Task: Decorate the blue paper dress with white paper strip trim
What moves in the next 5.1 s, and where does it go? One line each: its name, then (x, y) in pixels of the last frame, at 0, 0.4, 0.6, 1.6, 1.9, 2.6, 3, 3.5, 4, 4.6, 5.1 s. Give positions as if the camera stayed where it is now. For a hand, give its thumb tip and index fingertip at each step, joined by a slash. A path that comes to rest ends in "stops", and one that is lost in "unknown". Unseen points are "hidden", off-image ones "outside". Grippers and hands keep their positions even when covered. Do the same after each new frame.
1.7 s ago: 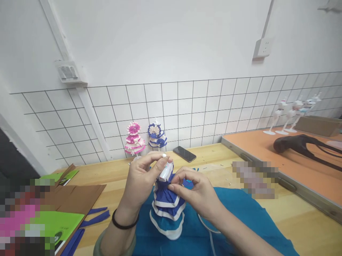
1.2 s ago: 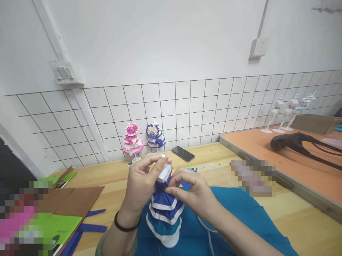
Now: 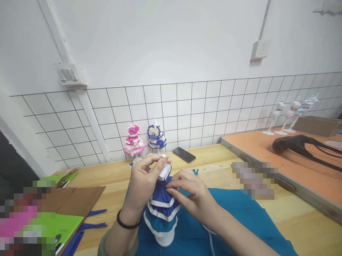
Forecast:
blue tiered paper dress on mini mannequin: (163, 202) (165, 201) (163, 198) (159, 185) (158, 186) (157, 186) (157, 187) stops
left hand: (166, 161)/(169, 161) (162, 158)/(164, 157) (160, 157)/(162, 157) (154, 154)/(155, 150) (154, 154)/(156, 151) stops
right hand: (170, 189)/(165, 192) (173, 181)/(171, 184) (178, 178)/(176, 181) (231, 254)/outside (195, 224)/(195, 230) (187, 216)/(192, 226) (187, 218)/(191, 226) (191, 219)/(188, 223) (187, 219)/(187, 223) (183, 215)/(184, 214) (192, 213)/(182, 209)

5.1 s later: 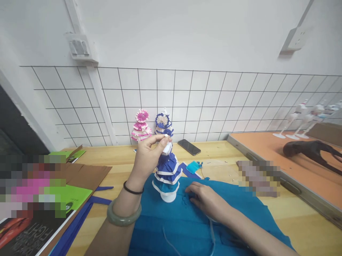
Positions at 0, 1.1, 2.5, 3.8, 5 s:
right hand: (196, 199)/(186, 195) (195, 203)/(193, 203) (196, 197)/(192, 201) (199, 217)/(198, 224) (181, 180)/(180, 181)

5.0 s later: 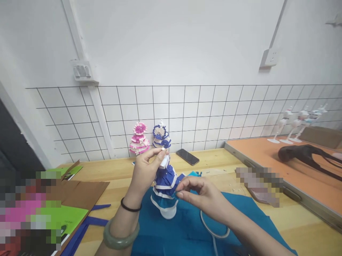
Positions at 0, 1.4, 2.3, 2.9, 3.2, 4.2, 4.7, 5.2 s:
left hand: (166, 152)/(167, 151) (166, 153)/(167, 151) (164, 152)/(167, 150) (165, 152)/(165, 147) (167, 155)/(170, 150) (170, 172)/(167, 150) (169, 173)/(169, 154) (168, 174)/(166, 149)
right hand: (178, 194)/(177, 195) (166, 174)/(170, 173) (167, 175)/(170, 173) (182, 179)/(183, 184) (181, 149)/(175, 148) (170, 148)/(167, 152) stops

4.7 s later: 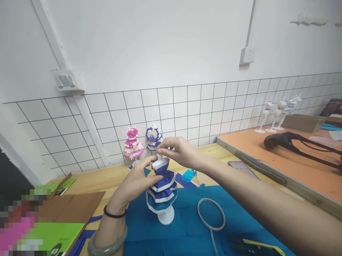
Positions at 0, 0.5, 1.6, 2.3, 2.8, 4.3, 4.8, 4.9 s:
blue tiered paper dress on mini mannequin: (162, 188) (162, 187) (155, 181) (156, 183) stops
left hand: (161, 175)/(160, 156) (160, 176)/(157, 151) (147, 154)/(151, 147) (153, 155)/(155, 150) (144, 150)/(145, 146) outside (207, 253)/outside (207, 253)/outside
right hand: (159, 151)/(158, 156) (158, 151)/(157, 156) (147, 150)/(150, 153) (149, 149)/(147, 153) (187, 172)/(182, 171) (232, 219)/(236, 229) (219, 164)/(217, 160) (223, 164)/(220, 161)

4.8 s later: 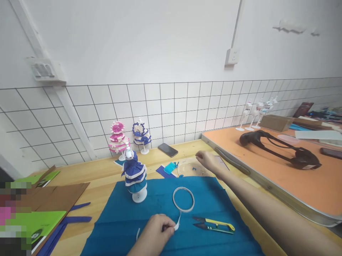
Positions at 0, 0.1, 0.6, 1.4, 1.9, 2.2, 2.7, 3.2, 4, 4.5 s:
thin white tape roll with loose strip: (183, 199) (183, 199) (183, 199) (181, 201) (183, 204) (183, 205) (183, 205) (184, 207) stops
yellow and black thread snips: (215, 225) (215, 225) (207, 224) (207, 225) (203, 231) (191, 234) (196, 226) (194, 227) (200, 227) (201, 232)
left hand: (171, 230)/(177, 237) (171, 229)/(177, 236) (173, 225)/(176, 233) (184, 231)/(176, 233) (185, 228)/(180, 229) (187, 227)/(182, 230) (185, 229)/(181, 234) (185, 235)/(186, 228) (186, 235)/(183, 227) (186, 232)/(183, 224)
right hand: (195, 158)/(195, 155) (198, 158)/(197, 156) (210, 226)/(209, 231) (210, 223)/(204, 221) (190, 231)/(192, 236) (191, 236)/(184, 236) (186, 223)/(189, 234) (184, 227)/(189, 236) (198, 225)/(197, 237) (199, 233)/(199, 242)

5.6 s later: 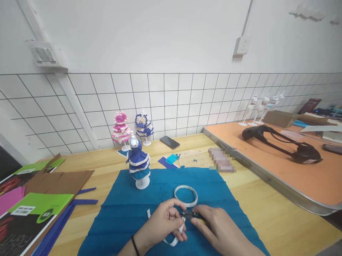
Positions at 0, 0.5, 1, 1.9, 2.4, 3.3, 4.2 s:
yellow and black thread snips: (194, 216) (196, 218) (210, 203) (225, 215) stops
left hand: (190, 219)/(186, 210) (190, 221)/(185, 206) (179, 210)/(175, 189) (178, 213)/(182, 205) (181, 210)/(184, 206) (175, 199)/(182, 208) (172, 196)/(180, 200)
right hand: (193, 218)/(196, 224) (195, 220)/(194, 222) (211, 206)/(209, 204) (181, 202)/(179, 207) (184, 203)/(180, 204) (182, 200)/(173, 194) (182, 200)/(173, 192)

